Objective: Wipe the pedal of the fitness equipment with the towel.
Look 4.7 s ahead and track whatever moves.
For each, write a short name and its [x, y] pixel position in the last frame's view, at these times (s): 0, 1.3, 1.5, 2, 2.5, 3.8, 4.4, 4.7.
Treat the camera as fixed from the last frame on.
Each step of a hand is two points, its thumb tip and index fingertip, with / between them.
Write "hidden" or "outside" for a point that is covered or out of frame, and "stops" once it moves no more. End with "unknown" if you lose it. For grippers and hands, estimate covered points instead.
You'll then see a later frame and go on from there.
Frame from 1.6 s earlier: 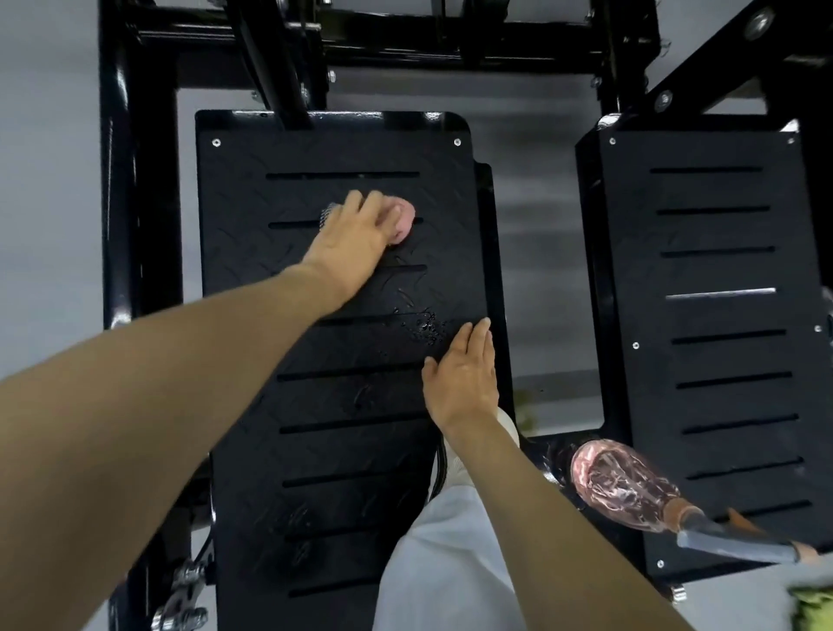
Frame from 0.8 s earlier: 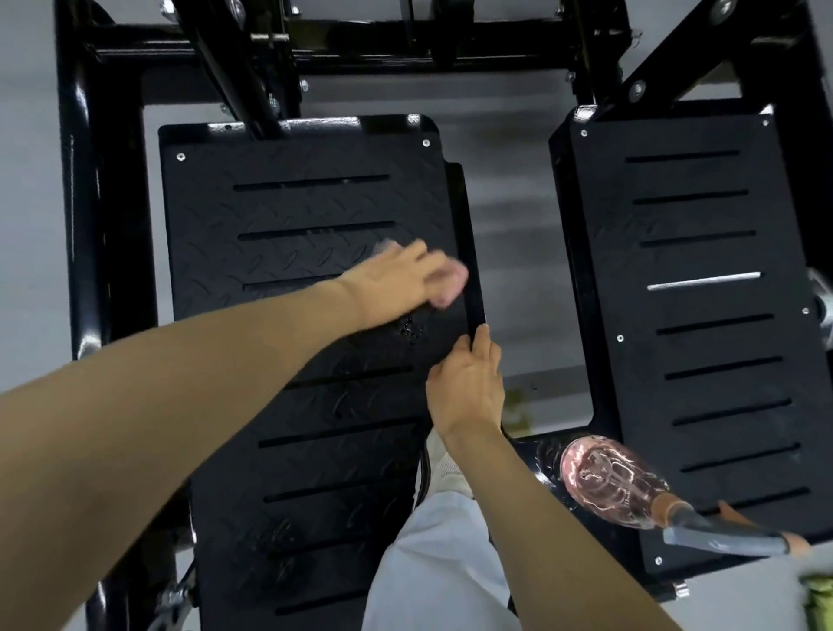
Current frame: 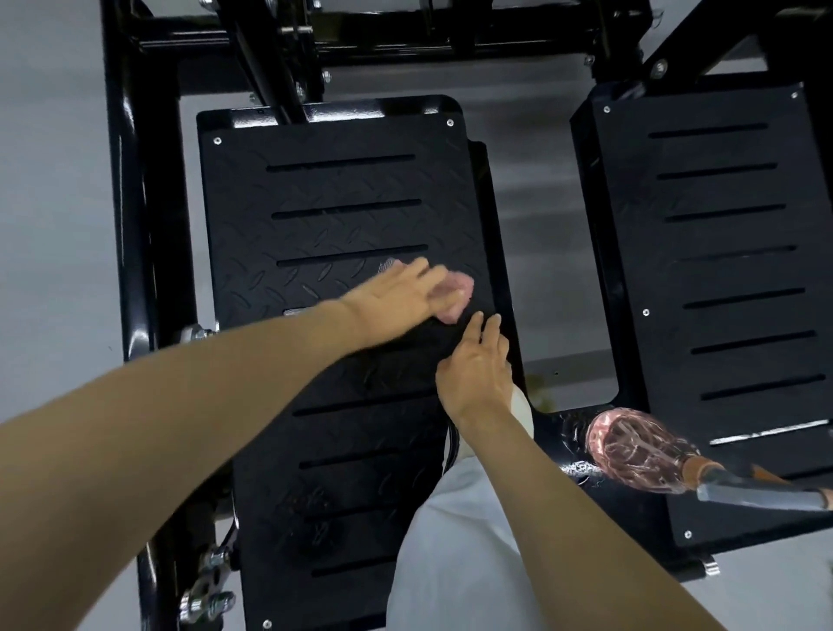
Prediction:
pink towel: [442, 291] [358, 294] [313, 274] [288, 289] [250, 280] [255, 312] [292, 372] [289, 341]
left hand: [417, 299]/[465, 272] [326, 310]/[378, 276] [298, 314]/[326, 253] [271, 327]/[305, 267] [243, 325]/[270, 261] [238, 355]/[271, 296] [258, 388]/[320, 348] [278, 379]/[306, 321]
right hand: [449, 357]/[485, 306] [405, 363]/[469, 315] [389, 365]/[451, 315] [361, 358]/[422, 311] [366, 365]/[423, 316] [359, 402]/[413, 320] stops

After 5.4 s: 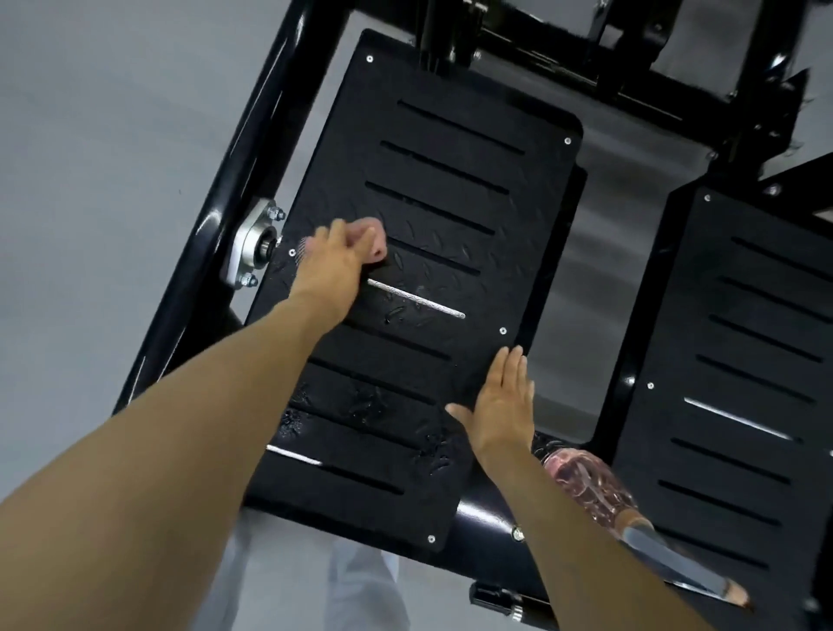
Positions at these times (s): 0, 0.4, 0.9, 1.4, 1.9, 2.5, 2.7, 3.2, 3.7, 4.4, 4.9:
pink towel: [359, 241] [418, 294] [412, 273] [461, 227] [478, 243] [498, 334] [459, 288] [417, 292] [400, 323] [286, 259] [290, 243]
left hand: [338, 274]/[372, 223] [386, 315]/[433, 271] [384, 299]/[422, 256] [436, 256]/[474, 210] [465, 269]/[494, 222] [498, 355]/[526, 329] [440, 310]/[486, 280] [387, 312]/[436, 284] [374, 339]/[427, 309] [271, 284]/[291, 247] [283, 275]/[285, 234]
right hand: [452, 400]/[512, 350] [459, 410]/[511, 349] [475, 406]/[509, 349] [466, 370]/[534, 341] [472, 369]/[535, 360] [478, 380]/[526, 366] [475, 380]/[525, 366] [459, 372]/[519, 362] [447, 376]/[514, 354] [435, 378]/[487, 356] [437, 379]/[486, 355]

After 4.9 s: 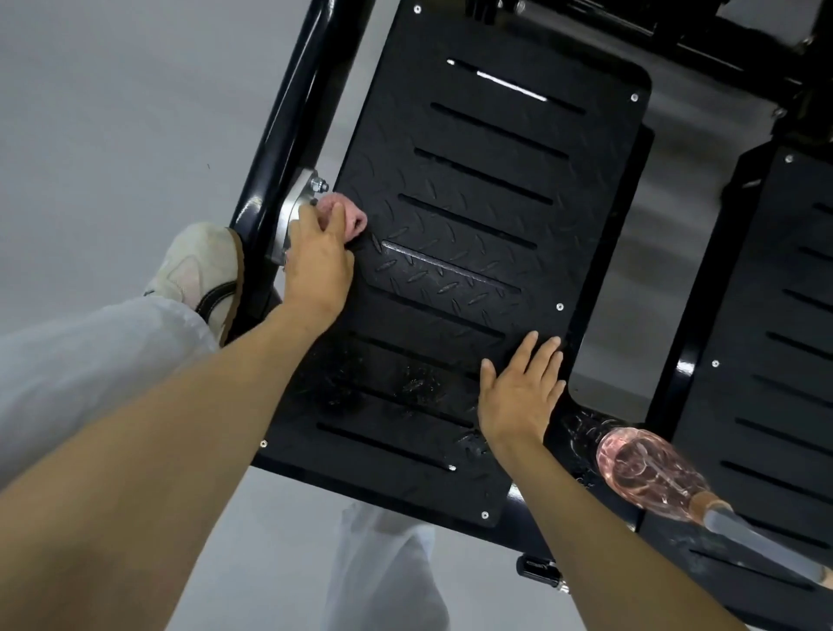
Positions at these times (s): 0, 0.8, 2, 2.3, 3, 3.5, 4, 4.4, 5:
pink towel: [337, 217] [422, 284] [543, 350] [532, 363] [508, 403] [460, 368] [437, 365] [335, 288] [313, 323]
left hand: [330, 251]/[331, 208] [405, 337]/[431, 276] [508, 344]/[555, 342] [495, 391]/[540, 360] [479, 414]/[538, 387] [438, 385]/[484, 347] [421, 390]/[465, 346] [322, 340]/[336, 277] [309, 382]/[314, 312]
right hand: [490, 358]/[540, 333] [499, 369]/[553, 348] [567, 400]/[555, 424] [566, 431]/[571, 404] [529, 430]/[551, 398] [484, 418]/[528, 369] [469, 420]/[508, 367] [445, 404]/[475, 344] [450, 426]/[475, 358]

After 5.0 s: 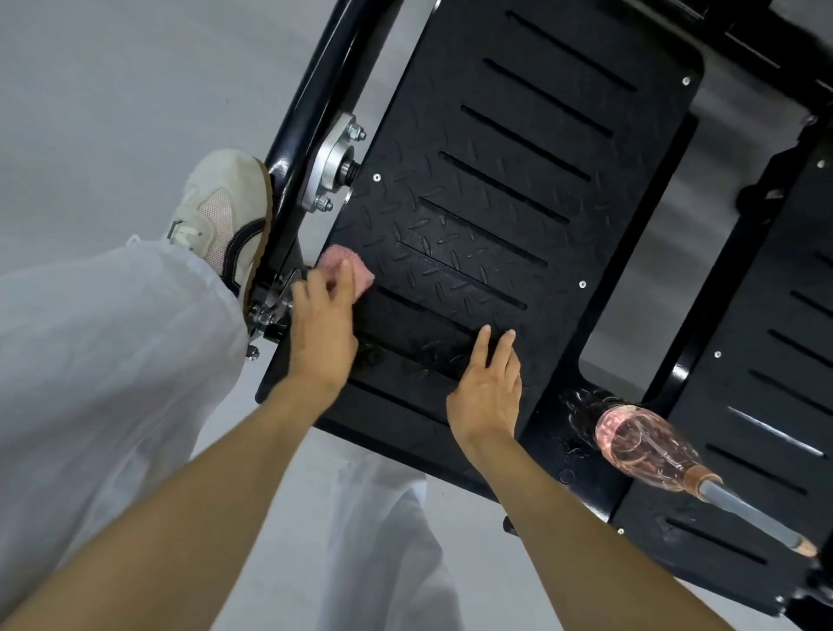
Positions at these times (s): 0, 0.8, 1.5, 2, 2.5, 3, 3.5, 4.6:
pink towel: [340, 273] [470, 374] [497, 311] [548, 312] [537, 355] [468, 349] [396, 317] [302, 316]
left hand: [331, 331]/[342, 261] [427, 376]/[498, 359] [461, 326]/[518, 300] [515, 326]/[578, 304] [503, 361]/[564, 354] [432, 373]/[494, 337] [364, 354]/[409, 302] [311, 319]/[313, 320]
right hand: [464, 387]/[496, 324] [512, 414]/[544, 369] [560, 414]/[557, 384] [572, 415]/[570, 397] [550, 443]/[561, 402] [520, 457]/[551, 398] [490, 437]/[524, 376] [473, 436]/[522, 381]

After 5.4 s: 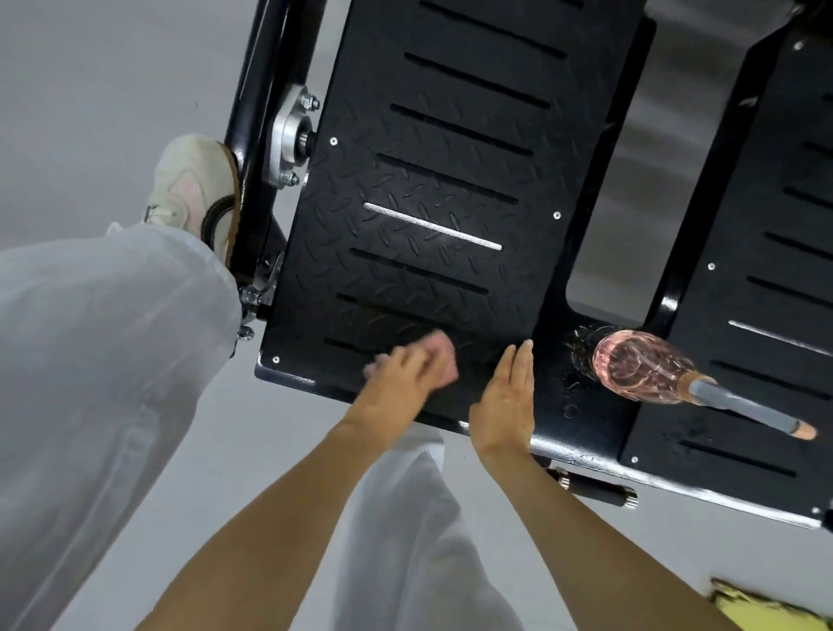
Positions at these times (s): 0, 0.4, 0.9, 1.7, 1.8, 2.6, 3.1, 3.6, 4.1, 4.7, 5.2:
pink towel: [426, 360] [433, 331] [493, 331] [474, 394] [453, 370] [422, 415] [304, 355] [261, 354] [266, 368] [513, 457] [460, 385]
left hand: [401, 389]/[444, 337] [407, 364]/[451, 316] [468, 362]/[516, 316] [449, 403]/[501, 386] [429, 389]/[470, 353] [396, 437]/[440, 397] [304, 388]/[313, 341] [261, 410]/[266, 372] [242, 418]/[262, 383] [530, 482]/[537, 473] [437, 410]/[463, 372]
right hand: [484, 400]/[520, 344] [514, 412]/[528, 364] [539, 416]/[544, 376] [503, 429]/[537, 386] [510, 444]/[540, 394] [467, 464]/[489, 409] [458, 459]/[487, 411] [456, 458]/[487, 411] [458, 456]/[485, 410] [513, 494]/[533, 444] [488, 465]/[508, 407]

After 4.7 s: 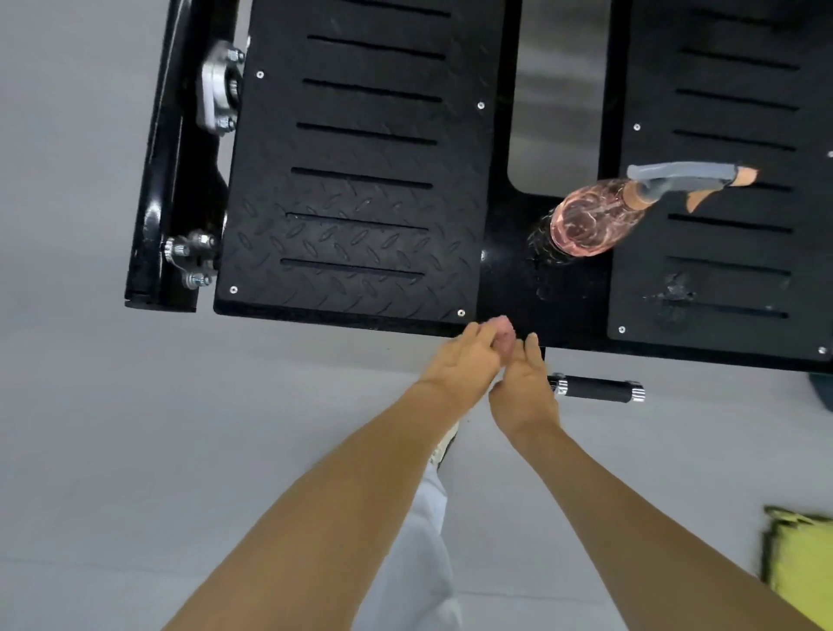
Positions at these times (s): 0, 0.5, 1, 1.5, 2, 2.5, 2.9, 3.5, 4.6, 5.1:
pink towel: [495, 337] [427, 280] [340, 270] [282, 254] [315, 265] [367, 271] [384, 280] [254, 270] [399, 240] [301, 222]
left hand: [516, 353]/[524, 351] [409, 310]/[427, 266] [311, 291]/[340, 255] [273, 287]/[276, 242] [304, 257]/[311, 249] [375, 283]/[359, 279] [422, 276]/[426, 269] [273, 265]/[281, 255] [441, 255]/[428, 259] [334, 220]/[335, 216]
right hand: [506, 385]/[516, 331] [473, 354]/[479, 291] [455, 348]/[457, 288] [434, 335]/[441, 278] [442, 334]/[441, 276] [445, 321]/[451, 269] [448, 323]/[449, 272] [438, 322]/[453, 270] [452, 286]/[461, 241] [424, 272]/[442, 225]

